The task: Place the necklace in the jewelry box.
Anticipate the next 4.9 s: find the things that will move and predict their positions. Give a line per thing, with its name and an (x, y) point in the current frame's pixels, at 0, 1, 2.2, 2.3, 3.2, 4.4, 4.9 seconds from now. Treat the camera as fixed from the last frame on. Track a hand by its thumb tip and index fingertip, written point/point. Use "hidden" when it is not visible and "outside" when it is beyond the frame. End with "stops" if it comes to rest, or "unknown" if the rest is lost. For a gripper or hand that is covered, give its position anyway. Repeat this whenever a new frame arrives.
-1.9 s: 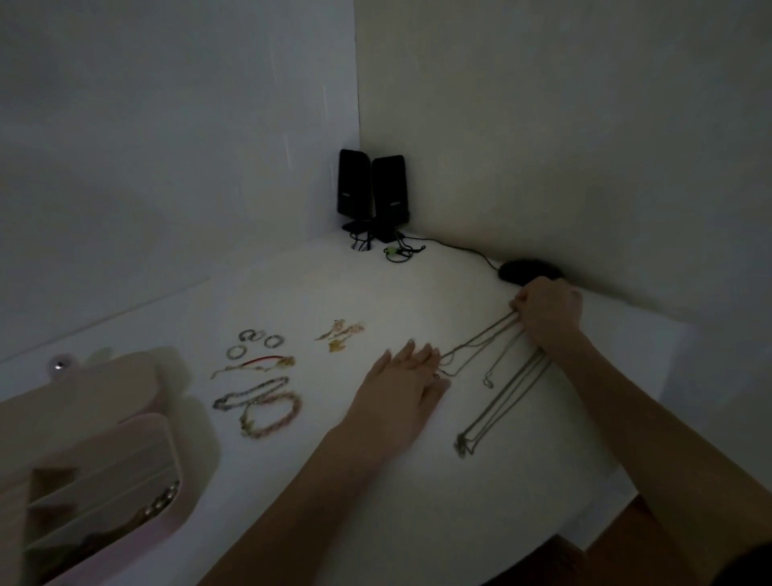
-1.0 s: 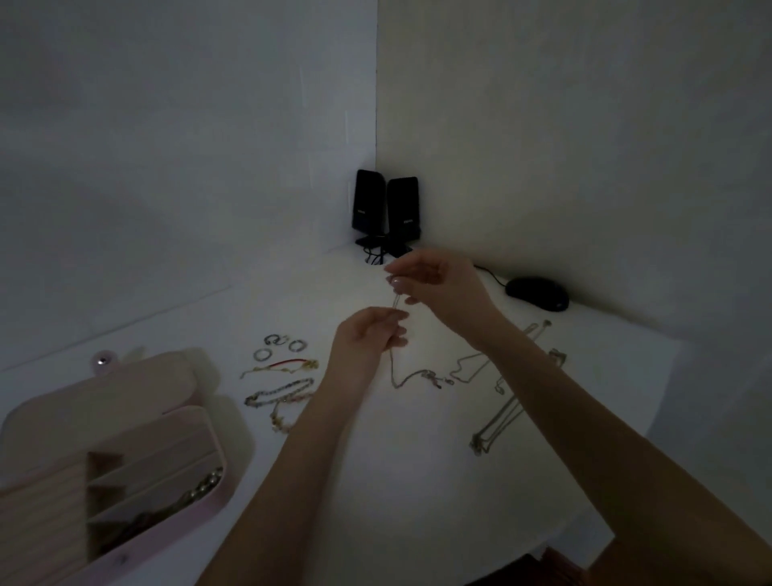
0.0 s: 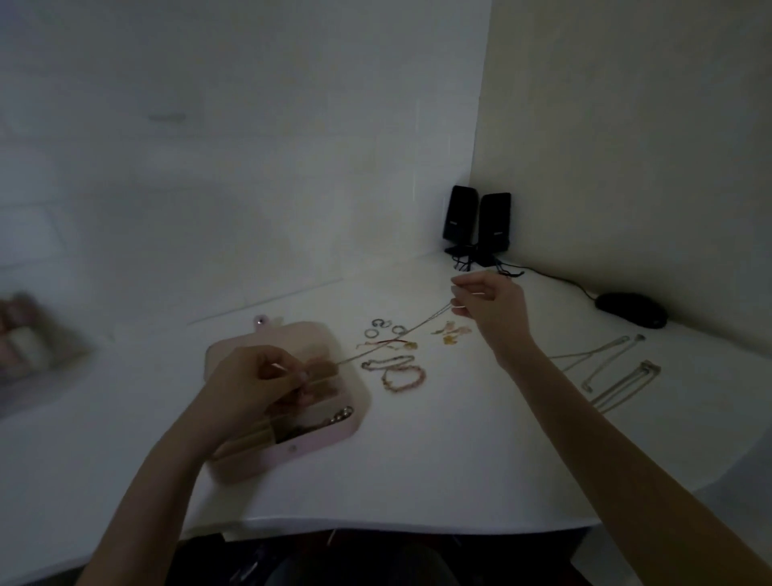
thin chain necklace with pendant: (386, 342) (320, 351) hidden hidden hidden hidden hidden
thin silver chain necklace: (587, 354) (587, 354) (587, 354) (587, 354) (589, 342) (570, 343) (540, 320)
left hand: (303, 380)/(301, 382) (298, 375)/(299, 370) (456, 349)/(454, 318) (500, 348)/(495, 317) (558, 361)/(555, 367) (558, 361)/(547, 366) (525, 326)/(531, 334)
right hand: (457, 290)/(454, 283) (339, 324)/(341, 317) (502, 340)/(497, 339) (553, 334)/(543, 329) (621, 323)/(624, 329) (563, 332)/(568, 337) (517, 312)/(521, 316)

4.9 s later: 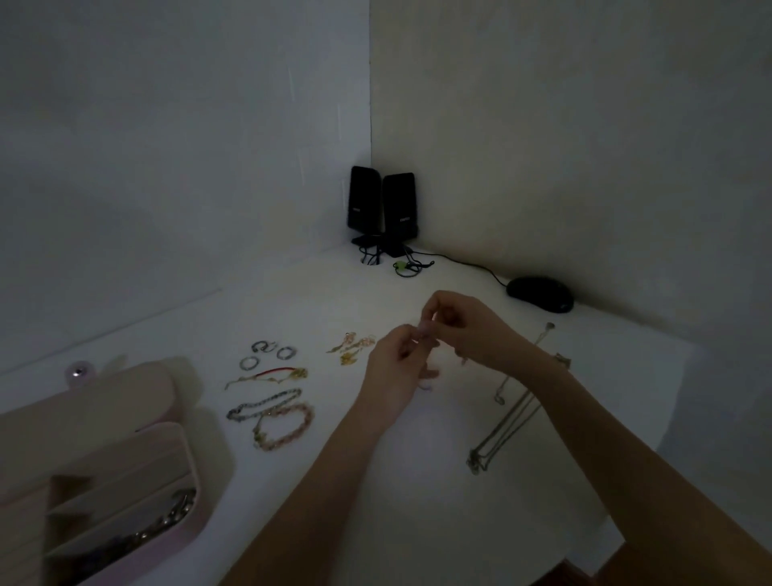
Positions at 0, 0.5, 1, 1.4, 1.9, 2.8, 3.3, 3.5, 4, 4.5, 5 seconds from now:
thin silver chain necklace: (429, 347) (339, 431) (61, 536) hidden hidden outside hidden hidden hidden hidden hidden
short fine silver necklace: (509, 376) (509, 376) (509, 376) (509, 376) (509, 376) (509, 376) (509, 376) (509, 376) (530, 349) (501, 352) (432, 374)
left hand: (428, 336)/(435, 346) (337, 364)/(339, 378) (169, 415)/(168, 438) (82, 551)/(69, 569) (62, 556)/(96, 540) (89, 556)/(81, 575) (254, 453)/(268, 450) (384, 400)/(404, 394) (497, 384)/(517, 370) (478, 361)/(481, 338) (386, 394)/(403, 406)
right hand: (418, 321)/(422, 326) (391, 382)/(391, 385) (325, 363)/(320, 370) (274, 342)/(260, 342) (72, 407)/(77, 399) (154, 487)/(149, 494) (340, 378)/(331, 385) (456, 347)/(441, 350) (550, 322)/(544, 323) (505, 285)/(495, 292) (470, 289)/(457, 295)

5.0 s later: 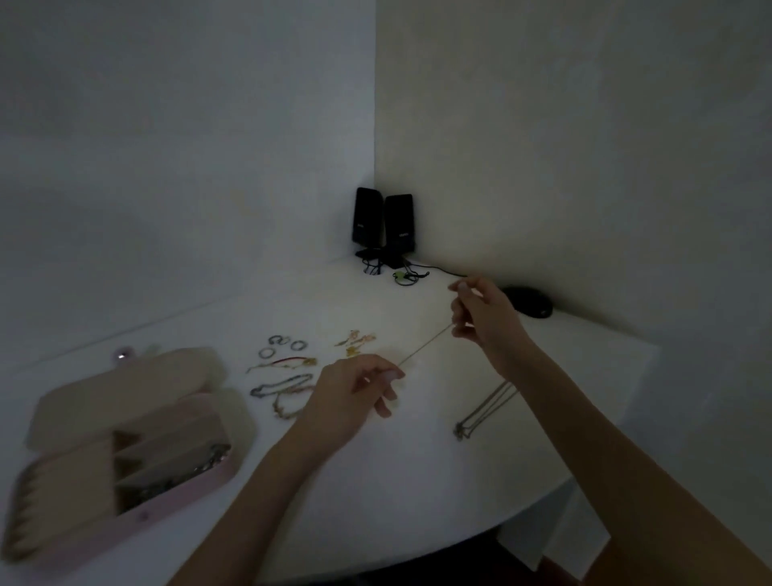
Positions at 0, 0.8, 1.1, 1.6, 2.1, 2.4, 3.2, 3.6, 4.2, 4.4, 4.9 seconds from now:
short fine silver necklace: (426, 343) (178, 394) (88, 414) (152, 438) hidden hidden hidden hidden hidden hidden hidden
long dark silver necklace: (489, 407) (489, 407) (489, 407) (489, 407) (489, 407) (489, 407) (489, 407) (515, 382) (501, 388) (481, 398) (356, 395)
left hand: (388, 369)/(403, 377) (156, 471)/(172, 470) (126, 453)/(140, 427) (139, 467)/(133, 478) (163, 439)/(186, 398) (228, 399)/(245, 382) (494, 409)/(499, 398) (465, 394)/(475, 387) (446, 392)/(462, 382) (424, 407)/(446, 392) (362, 357)/(371, 363)
right hand: (459, 287)/(449, 291) (201, 296)/(185, 304) (119, 321)/(97, 334) (199, 411)/(187, 408) (242, 413)/(210, 425) (343, 366)/(313, 380) (564, 351)/(551, 337) (557, 344)/(568, 347) (540, 357)/(551, 356) (519, 358)/(524, 360) (357, 308)/(359, 307)

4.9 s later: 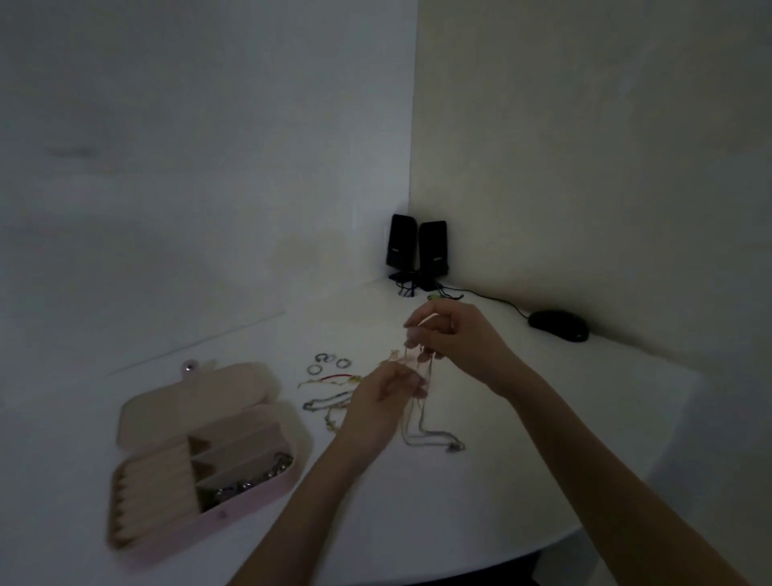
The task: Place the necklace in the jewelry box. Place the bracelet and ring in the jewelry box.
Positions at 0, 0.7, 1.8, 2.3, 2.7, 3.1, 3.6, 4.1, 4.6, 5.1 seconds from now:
long dark silver necklace: (415, 411) (328, 356) (225, 401) (259, 440) (265, 461) hidden hidden hidden hidden hidden
red cord and gold bracelet: (333, 378) (333, 378) (333, 378) (333, 378) (333, 378) (333, 378) (333, 378) (324, 371) (255, 379) (234, 426)
left hand: (411, 377)/(419, 383) (248, 411)/(251, 422) (226, 457)/(214, 412) (225, 477)/(233, 479) (227, 490)/(234, 477) (224, 492)/(230, 487) (209, 484)/(205, 480) (223, 433)/(218, 432) (240, 385)/(243, 394) (197, 444)/(208, 442)
right hand: (407, 330)/(409, 329) (374, 305)/(374, 306) (207, 340)/(206, 333) (258, 410)/(269, 405) (265, 450)/(272, 456) (276, 448)/(282, 431) (353, 359)/(365, 358) (325, 363)/(336, 362) (275, 385)/(258, 379) (259, 417)/(259, 405)

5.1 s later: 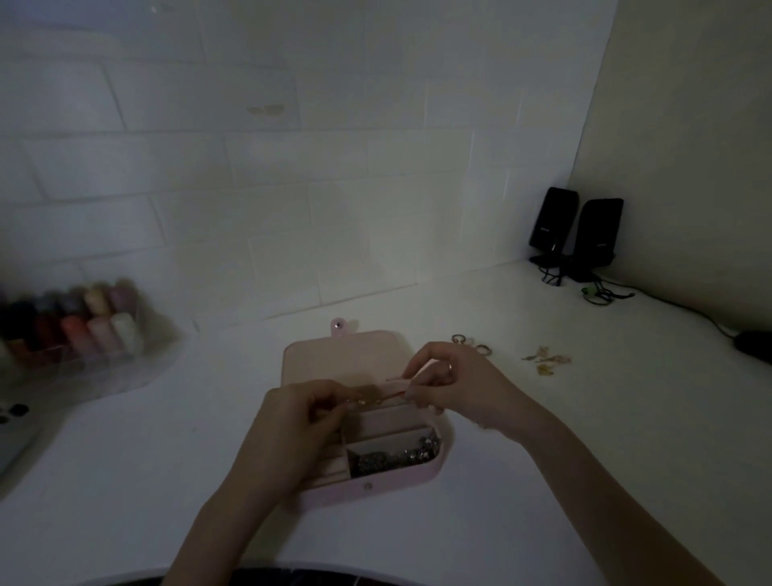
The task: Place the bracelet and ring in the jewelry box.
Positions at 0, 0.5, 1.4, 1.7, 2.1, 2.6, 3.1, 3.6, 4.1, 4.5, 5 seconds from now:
red cord and gold bracelet: (385, 396) (400, 420) (402, 426) (405, 425) (405, 425) (405, 425) hidden hidden hidden hidden hidden
silver link bracelet: hidden hidden hidden hidden hidden (470, 387) (423, 377) (390, 408) (409, 427) (409, 427) hidden
pink and gold beaded bracelet: (496, 417) (496, 417) (496, 417) (496, 417) (496, 417) (496, 417) (496, 417) (496, 417) (496, 417) (485, 401) (410, 397)
left hand: (352, 406)/(365, 409) (382, 439)/(388, 414) (382, 447)/(394, 419) (379, 448)/(386, 439) (385, 449)/(394, 422) (390, 421)/(390, 411) (418, 394)/(424, 375) (357, 415)/(370, 410) (374, 416)/(381, 418) (380, 407)/(385, 403) (387, 404)/(391, 393)
right hand: (407, 392)/(408, 380) (418, 410)/(421, 405) (422, 449)/(410, 417) (420, 454)/(415, 419) (426, 443)/(413, 414) (483, 381)/(493, 388) (426, 357)/(433, 356) (409, 397)/(410, 392) (453, 383)/(459, 373) (464, 378)/(468, 380) (417, 381)/(423, 371)

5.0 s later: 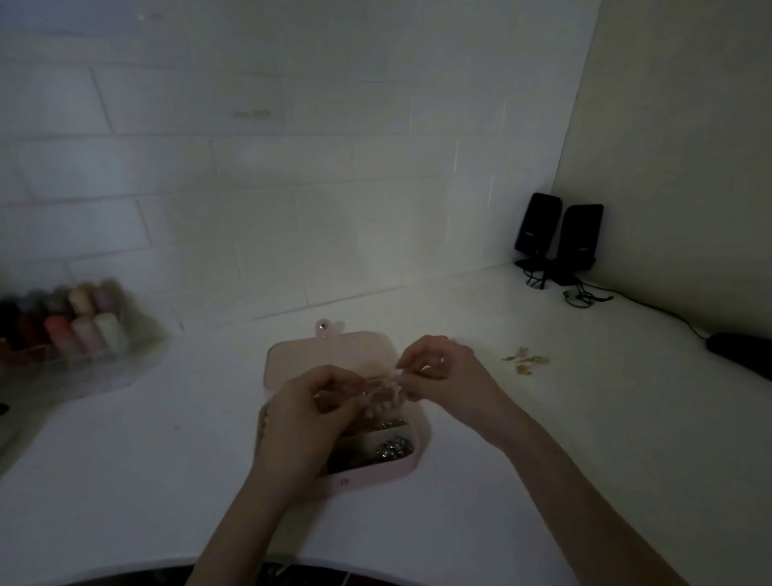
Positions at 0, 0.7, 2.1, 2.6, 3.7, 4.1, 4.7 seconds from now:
pink and gold beaded bracelet: (382, 394) (378, 415) stops
small thin silver ring: (448, 342) (448, 342) (448, 342) (449, 341) (377, 393) (377, 393) hidden
dark silver open ring: (439, 339) (439, 339) (439, 339) (439, 339) (438, 337) (398, 332) (398, 391)
left hand: (364, 402)/(367, 391) (338, 420)/(348, 408) (310, 396)/(302, 366) (318, 396)/(305, 369) (312, 395)/(303, 367) (320, 400)/(307, 371) (314, 396)/(304, 369)
right hand: (394, 380)/(400, 370) (406, 377)/(397, 375) (468, 331)/(462, 320) (453, 343)/(452, 343) (450, 343)/(441, 338) (400, 334)/(393, 321) (419, 361)/(407, 345)

